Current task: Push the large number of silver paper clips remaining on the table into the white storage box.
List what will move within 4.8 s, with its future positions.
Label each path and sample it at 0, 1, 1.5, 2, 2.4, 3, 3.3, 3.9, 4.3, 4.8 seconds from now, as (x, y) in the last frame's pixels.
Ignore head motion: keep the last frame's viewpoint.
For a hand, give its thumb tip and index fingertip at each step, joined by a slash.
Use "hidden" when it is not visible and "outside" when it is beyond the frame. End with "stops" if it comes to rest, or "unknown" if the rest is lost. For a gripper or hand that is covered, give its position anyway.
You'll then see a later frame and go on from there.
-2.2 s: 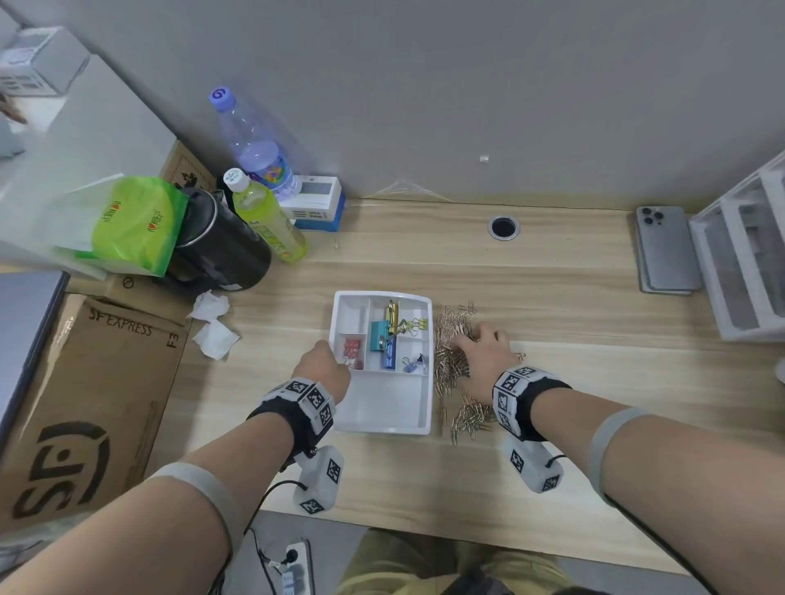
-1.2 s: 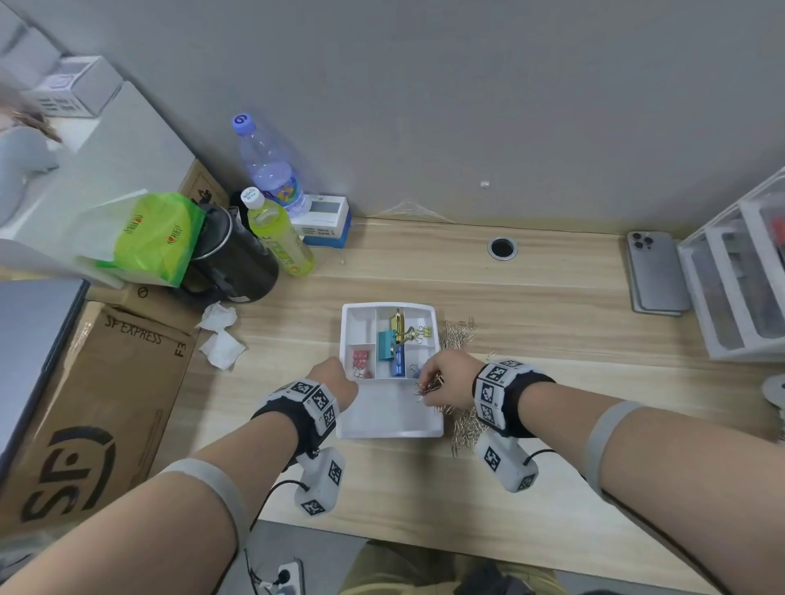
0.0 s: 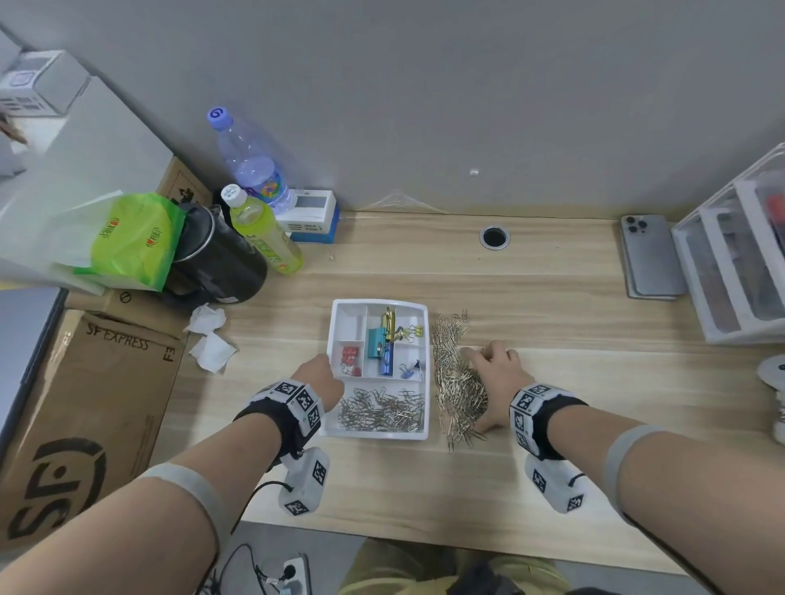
pile of silver paper clips: (459, 386) (454, 384) (464, 389) (447, 387) (457, 370) (454, 393) (459, 401) stops
left hand: (330, 382)/(331, 373) (341, 378)/(338, 373) (339, 379)/(338, 375) (335, 381)/(335, 375) (332, 380)/(334, 376) (328, 379)/(326, 375) (329, 376)/(325, 377) (330, 380)/(320, 378) (332, 389)/(316, 380) (327, 397)/(320, 381)
right hand: (474, 434)/(466, 353) (449, 386)/(440, 370) (461, 384)/(454, 380) (415, 400)/(412, 394) (414, 400)/(397, 400) (436, 358)/(431, 319) (442, 368)/(441, 361) (453, 361)/(456, 355) (474, 408)/(474, 345) (482, 432)/(479, 352)

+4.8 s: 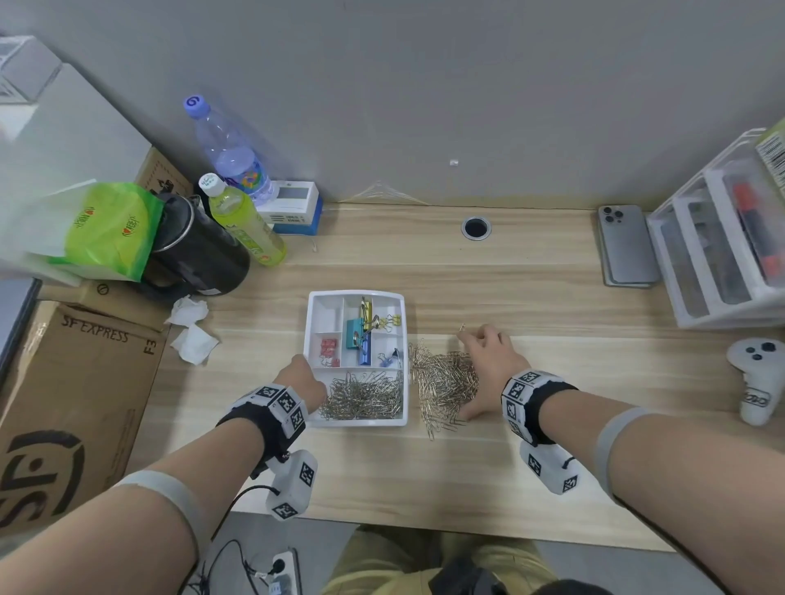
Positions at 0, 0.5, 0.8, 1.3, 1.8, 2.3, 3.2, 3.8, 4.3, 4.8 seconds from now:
pile of silver paper clips: (443, 384) (432, 386) (431, 378) (443, 383) (407, 372) (436, 404) (424, 395) (427, 387) (434, 372) (443, 375)
left hand: (309, 387)/(302, 372) (320, 384)/(312, 372) (325, 384)/(317, 373) (323, 385)/(319, 373) (319, 384)/(318, 375) (311, 383)/(315, 375) (295, 383)/(296, 374) stops
right hand: (461, 417)/(460, 340) (431, 425)/(429, 344) (427, 395)/(422, 356) (442, 380)/(433, 376) (389, 383)/(388, 377) (406, 373)/(390, 359) (424, 385)/(421, 382) (437, 403)/(424, 403) (456, 414)/(445, 421) (497, 414)/(492, 341)

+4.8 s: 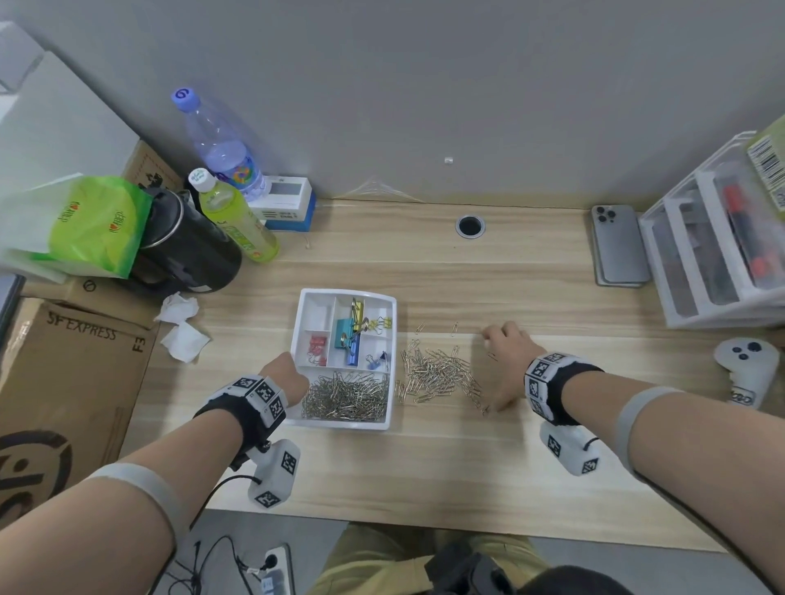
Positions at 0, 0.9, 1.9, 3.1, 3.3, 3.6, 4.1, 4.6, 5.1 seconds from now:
pile of silver paper clips: (437, 373) (424, 374) (428, 371) (420, 383) (420, 386) (429, 394) (433, 392) (427, 393) (417, 390)
left hand: (292, 381)/(290, 374) (299, 381)/(297, 375) (311, 381)/(310, 374) (303, 380)/(301, 372) stops
right hand: (489, 413)/(485, 340) (431, 413)/(419, 341) (430, 373)/(424, 372) (418, 369)/(408, 333) (419, 384)/(412, 374) (430, 376)/(434, 333) (449, 408)/(439, 344) (432, 410)/(424, 367) (406, 413)/(403, 367)

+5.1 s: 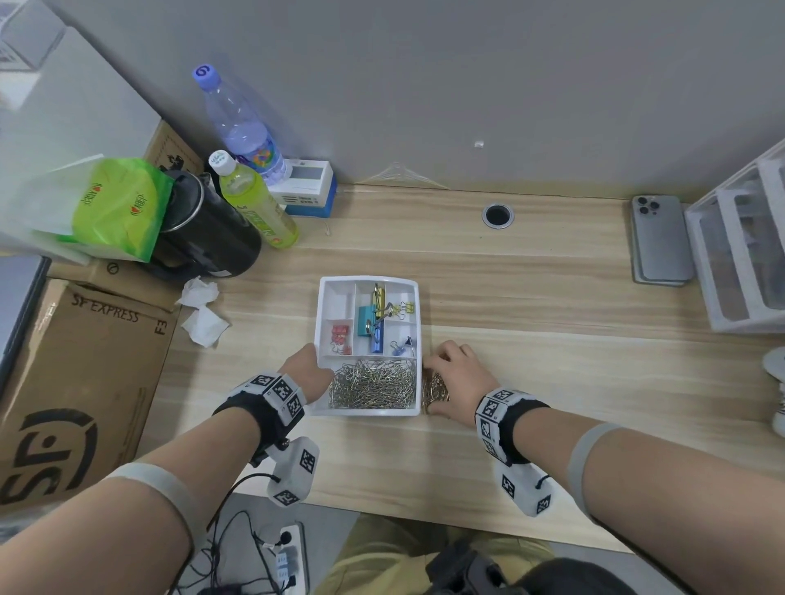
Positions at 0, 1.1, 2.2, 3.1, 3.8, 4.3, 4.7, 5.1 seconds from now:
right hand: (424, 409)/(423, 361) (447, 384)/(436, 384) (456, 412)/(441, 351) (422, 400)/(423, 374) (433, 424)/(429, 376) (442, 393)/(437, 393) (442, 409)/(435, 370) (457, 390)/(443, 387)

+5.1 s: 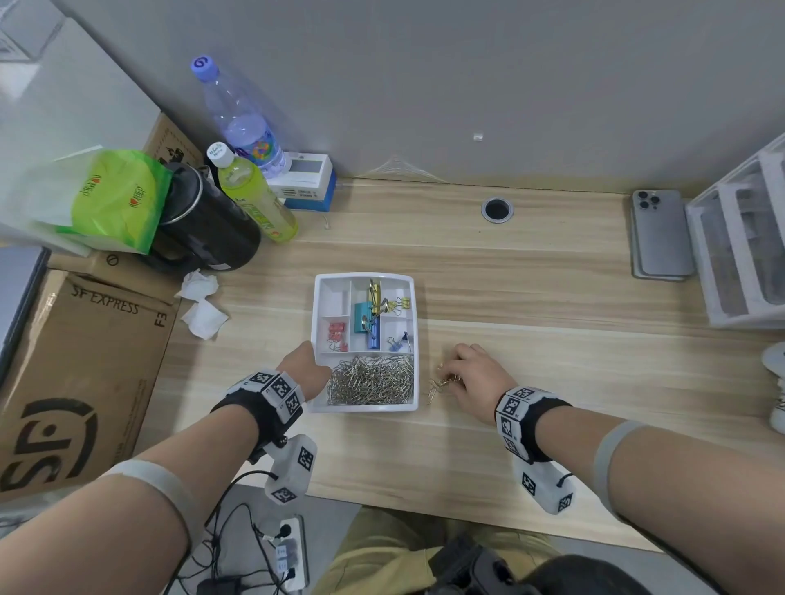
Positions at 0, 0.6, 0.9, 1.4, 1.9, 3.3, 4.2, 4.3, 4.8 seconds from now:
pile of silver paper clips: (446, 382) (449, 373) (403, 368) (438, 386) (447, 381) (440, 374) stops
right hand: (454, 383)/(440, 380) (457, 379)/(445, 383) (401, 375)/(389, 376) (419, 366)/(412, 342) (452, 399)/(438, 369) (448, 367)/(447, 364) (476, 371)/(469, 369) (468, 372)/(461, 371) (450, 369)/(444, 370)

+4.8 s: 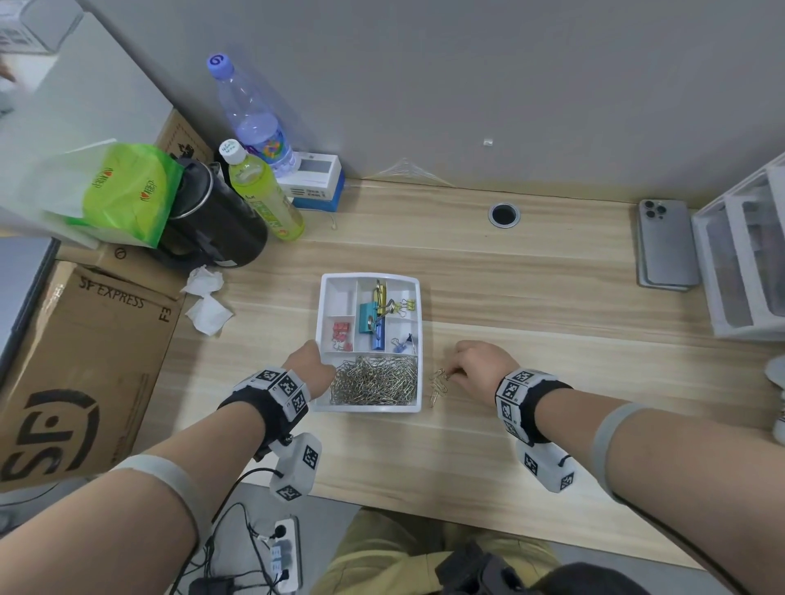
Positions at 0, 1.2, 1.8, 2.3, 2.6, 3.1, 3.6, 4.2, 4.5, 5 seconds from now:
white compartment storage box: (369, 342) (370, 343) (369, 342) (369, 342) (369, 342) (369, 342) (374, 342) (393, 346) (409, 338) (428, 236)
pile of silver paper clips: (443, 380) (443, 384) (440, 379) (442, 381) (440, 380) (442, 381) (393, 379) (387, 379) stops
left hand: (324, 369)/(319, 363) (325, 368)/(320, 360) (324, 369)/(318, 362) (325, 369)/(321, 363) (325, 369)/(322, 363) (325, 370)/(323, 366) (332, 370)/(329, 361) (341, 357)/(347, 338) (352, 328)/(363, 318) (365, 276)/(356, 274)
right hand: (454, 372)/(448, 373) (442, 390)/(434, 383) (439, 384)/(429, 366) (437, 381)/(436, 380) (444, 382)/(440, 386) (444, 384)/(437, 388) (392, 381)/(394, 375) (456, 319)/(459, 293) (470, 303)/(483, 316) (484, 265)/(495, 290)

